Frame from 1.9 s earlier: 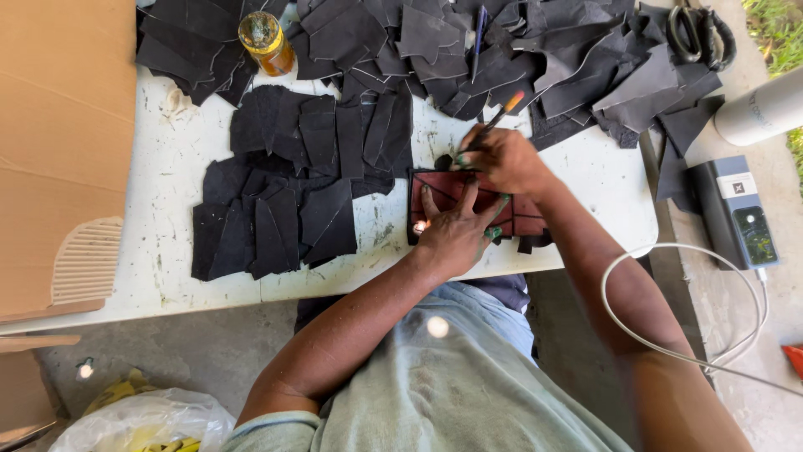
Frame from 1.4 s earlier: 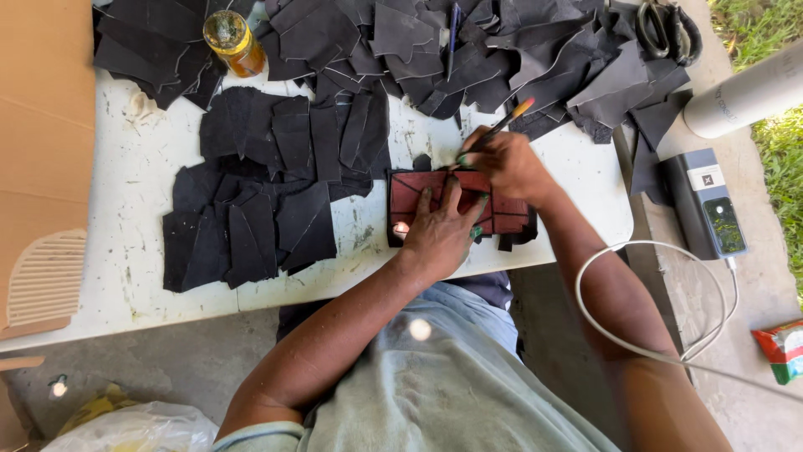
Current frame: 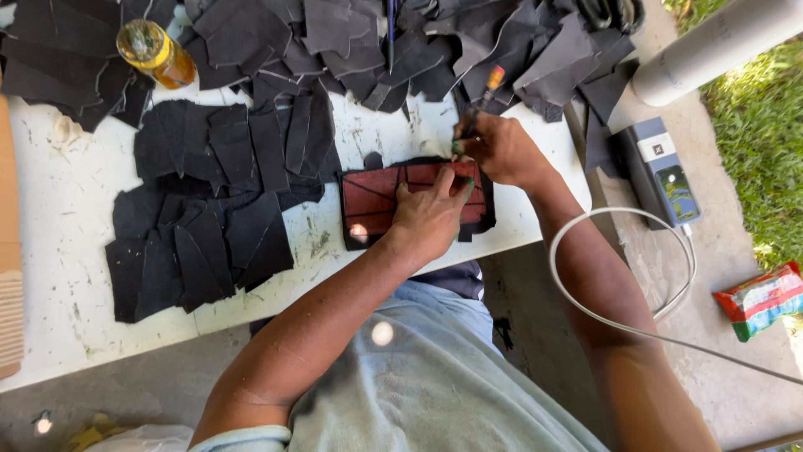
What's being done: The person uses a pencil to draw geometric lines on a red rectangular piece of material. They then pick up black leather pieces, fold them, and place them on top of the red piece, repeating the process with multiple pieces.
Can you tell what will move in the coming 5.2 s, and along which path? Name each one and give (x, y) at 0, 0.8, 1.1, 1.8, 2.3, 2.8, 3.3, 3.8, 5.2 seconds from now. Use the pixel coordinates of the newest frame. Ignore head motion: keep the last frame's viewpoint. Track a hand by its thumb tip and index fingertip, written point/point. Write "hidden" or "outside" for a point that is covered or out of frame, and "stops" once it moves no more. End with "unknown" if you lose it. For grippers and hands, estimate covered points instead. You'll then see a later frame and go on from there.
black pencil with orange eraser end: (478, 109) (518, 121) (507, 119) (513, 117) (511, 120) (526, 191) (527, 194) (522, 200) (507, 211)
right hand: (470, 147)/(468, 140) (492, 148)/(493, 146) (481, 148)/(481, 145) (490, 146)/(489, 144) (491, 151)/(491, 149) (503, 204)/(500, 199) (503, 217)/(502, 212) (499, 219)/(497, 216) (475, 230)/(470, 226)

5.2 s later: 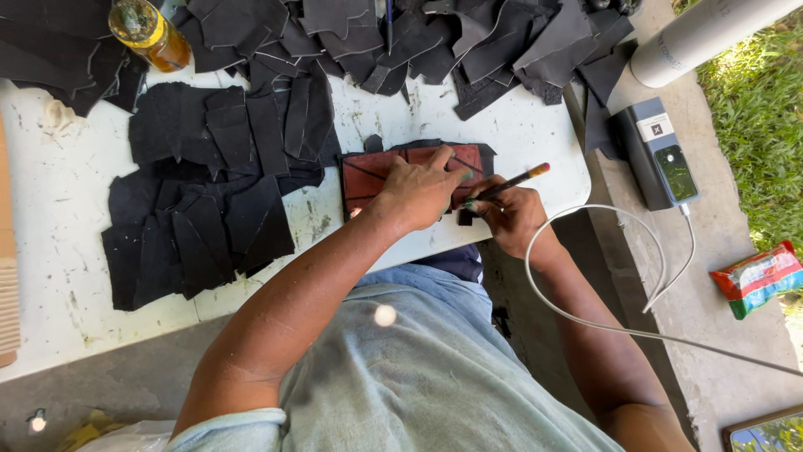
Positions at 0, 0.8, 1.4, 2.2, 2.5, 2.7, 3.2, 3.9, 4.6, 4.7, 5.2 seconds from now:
black pencil with orange eraser end: (503, 187) (483, 192) (481, 208) (461, 212) (439, 213) (441, 217) (415, 226) (481, 195) (343, 139) (347, 164) (351, 149)
red rectangular template with black lines: (413, 182) (412, 178) (419, 181) (415, 182) (420, 180) (425, 183) (420, 182) (421, 178) (433, 163) (434, 166) (439, 159)
left hand: (435, 194)/(462, 171) (415, 199)/(446, 180) (387, 200)/(431, 192) (373, 202)/(429, 194) (376, 210)/(415, 192) (369, 212)/(419, 190) (367, 203)/(417, 188) (380, 205)/(420, 194) (442, 230)/(423, 184) (440, 231)/(420, 187) (444, 234)/(421, 193)
right hand: (471, 207)/(466, 203) (460, 208)/(457, 204) (447, 227)/(445, 216) (422, 223)/(420, 216) (404, 228)/(401, 219) (399, 228)/(396, 218) (382, 234)/(376, 223) (428, 197)/(425, 191) (346, 182)/(346, 175) (345, 188)/(351, 179) (353, 192)/(356, 182)

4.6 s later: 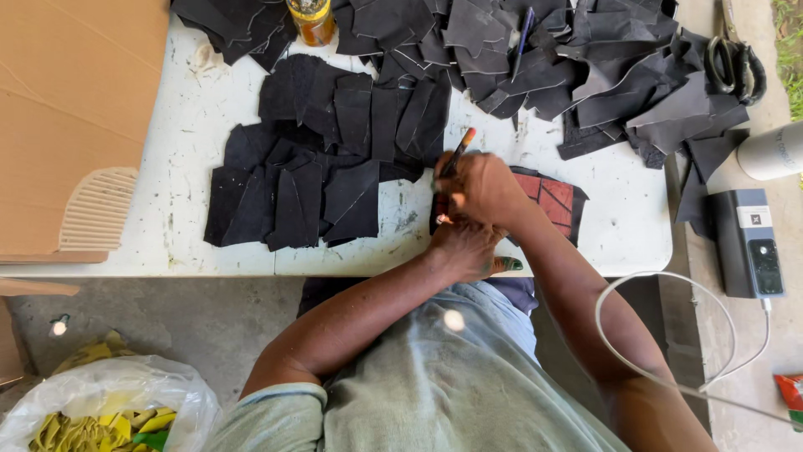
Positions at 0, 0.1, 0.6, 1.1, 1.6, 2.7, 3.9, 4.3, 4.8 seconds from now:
black pencil with orange eraser end: (454, 157) (450, 179) (459, 167) (466, 193) (468, 197) (467, 124) (648, 177) (573, 181) outside
red rectangular template with black lines: (521, 201) (519, 204) (527, 199) (516, 200) (514, 202) (506, 209) (504, 212) (521, 217) (520, 212)
black leather patchwork panel: (514, 207) (514, 207) (514, 207) (514, 207) (514, 207) (514, 207) (514, 207) (528, 218) (788, 166)
left hand: (512, 266)/(503, 218) (509, 266)/(498, 220) (514, 270)/(498, 226) (501, 269)/(489, 232) (499, 261)/(500, 225) (513, 263)/(521, 206) (487, 251)/(517, 193) (502, 253)/(509, 187) (553, 251)/(553, 189)
right hand: (444, 196)/(445, 189) (442, 200)/(449, 194) (448, 207)/(452, 198) (448, 214)/(456, 209) (450, 218)/(471, 222) (453, 160)/(458, 150) (604, 192)/(605, 176) (578, 203)/(583, 200) (767, 151)/(784, 131)

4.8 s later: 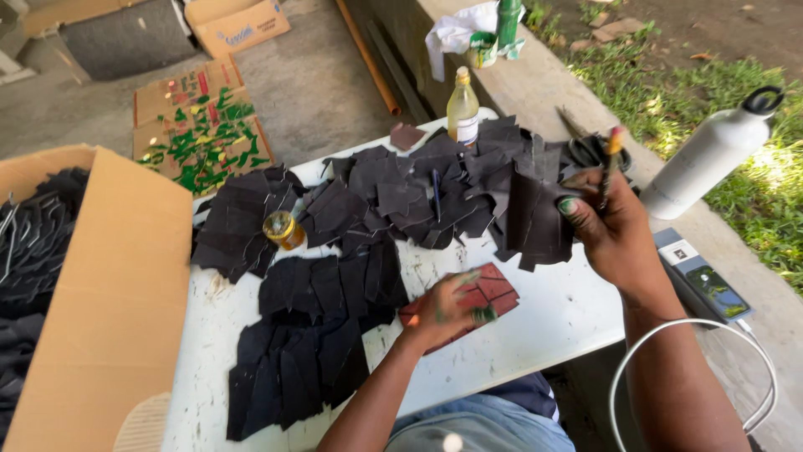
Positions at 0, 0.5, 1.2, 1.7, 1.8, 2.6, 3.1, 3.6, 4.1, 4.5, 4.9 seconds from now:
black pencil with orange eraser end: (607, 173) (535, 216) (560, 225) (564, 236) (548, 238) (522, 256) (496, 244) (503, 247) (336, 370) (339, 363) (412, 324)
red rectangular template with black lines: (462, 305) (450, 306) (450, 306) (450, 306) (450, 306) (468, 287) (451, 300) (471, 286) (536, 257) stops
black leather patchwork panel: (540, 222) (429, 241) (441, 271) (205, 130) (184, 134) hidden hidden hidden hidden hidden hidden
black leather patchwork panel: (282, 389) (282, 389) (282, 389) (282, 389) (282, 389) (282, 389) (282, 389) (282, 389) (255, 378) (249, 365) (235, 360)
left hand: (493, 327)/(483, 279) (415, 249)/(421, 240) (364, 301)/(390, 270) (206, 188)/(178, 174) (194, 198)/(163, 192) (315, 272)/(306, 260) (278, 316)/(266, 305) (269, 335)/(250, 325) (309, 356)/(279, 335) (258, 356)/(241, 344) (207, 370)/(193, 341)
right hand: (570, 208)/(576, 193) (520, 238)/(503, 226) (521, 253)/(517, 233) (542, 249)/(525, 238) (527, 256)/(513, 248) (523, 280)/(530, 253) (493, 281)/(514, 267) (499, 258)/(500, 255) (355, 357)/(327, 351) (362, 357)/(330, 346) (432, 325)/(407, 306)

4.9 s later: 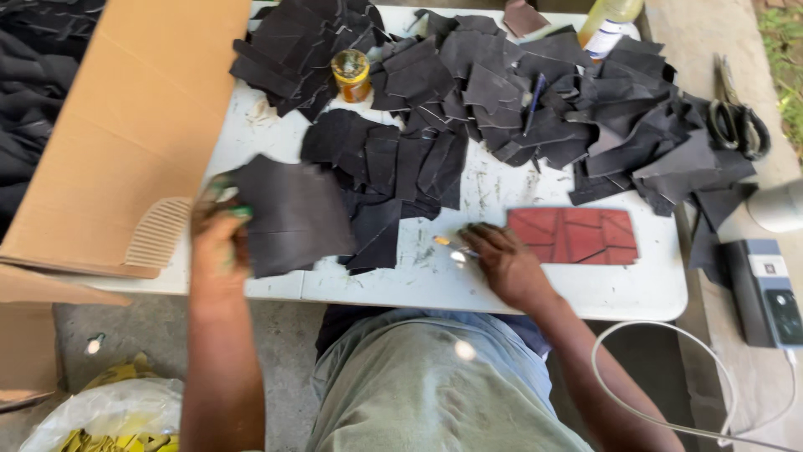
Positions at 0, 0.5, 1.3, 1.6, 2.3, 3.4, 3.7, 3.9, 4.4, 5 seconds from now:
black pencil with orange eraser end: (464, 249) (561, 179) (519, 206) (504, 216) (550, 119) (523, 133) stops
red rectangular template with black lines: (572, 236) (572, 236) (572, 236) (572, 236) (572, 236) (572, 236) (637, 231) (638, 227) (596, 221) (509, 250)
black leather patchwork panel: (284, 216) (482, 214) (504, 243) (452, 233) (468, 238) (508, 244) (512, 247) (514, 245) (509, 247) (511, 240)
left hand: (245, 215)/(236, 179) (420, 204)/(431, 175) (447, 223)/(469, 226) (385, 226)/(417, 207) (399, 233)/(437, 214) (445, 226)/(444, 220) (432, 201)/(449, 222) (438, 216)/(450, 224) (438, 225)/(448, 226) (445, 240)/(449, 223)
right hand: (482, 257)/(465, 229) (545, 198)/(552, 165) (497, 258)/(497, 227) (516, 247)/(516, 215) (552, 139)/(560, 123) (589, 236)/(613, 192) (623, 271)/(647, 196) (626, 268)/(644, 200) (582, 272)/(595, 214) (560, 254)/(567, 222)

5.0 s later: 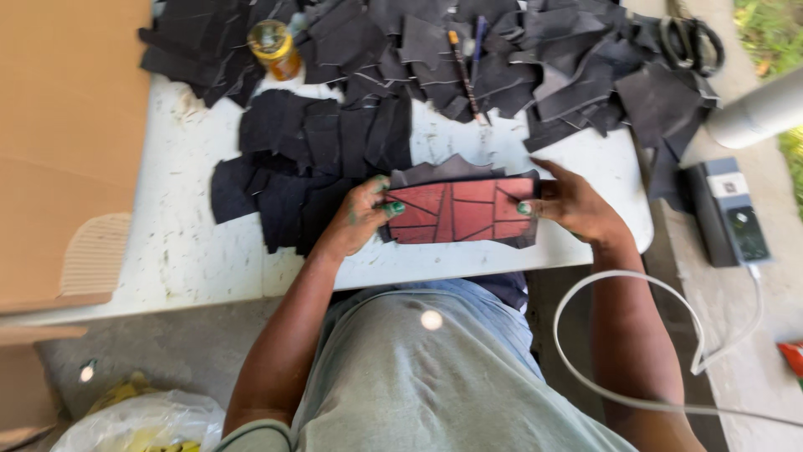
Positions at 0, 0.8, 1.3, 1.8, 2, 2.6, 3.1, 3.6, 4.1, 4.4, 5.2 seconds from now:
red rectangular template with black lines: (459, 211) (465, 208) (460, 204) (463, 206) (461, 209) (552, 174) (564, 184) stops
black leather patchwork panel: (459, 201) (462, 204) (459, 200) (461, 201) (457, 203) (443, 204) (435, 214) (438, 212) (438, 208) (439, 206) (425, 149)
left hand: (401, 207)/(404, 188) (399, 190)/(401, 195) (399, 197)/(403, 193) (404, 203)/(402, 197) (405, 206)/(401, 194) (397, 199)/(401, 177) (405, 194)/(407, 170) (407, 186)/(407, 165) (411, 183)/(410, 167) (411, 178)/(411, 164) (411, 154)/(410, 125)
right hand: (520, 204)/(525, 169) (525, 207)/(518, 178) (521, 204)/(517, 178) (524, 201)/(521, 167) (505, 213)/(513, 172) (540, 176)/(563, 139) (428, 188)/(419, 165) (428, 183)/(424, 172) (427, 176)/(424, 168) (427, 172)/(427, 165) (466, 229)/(466, 201)

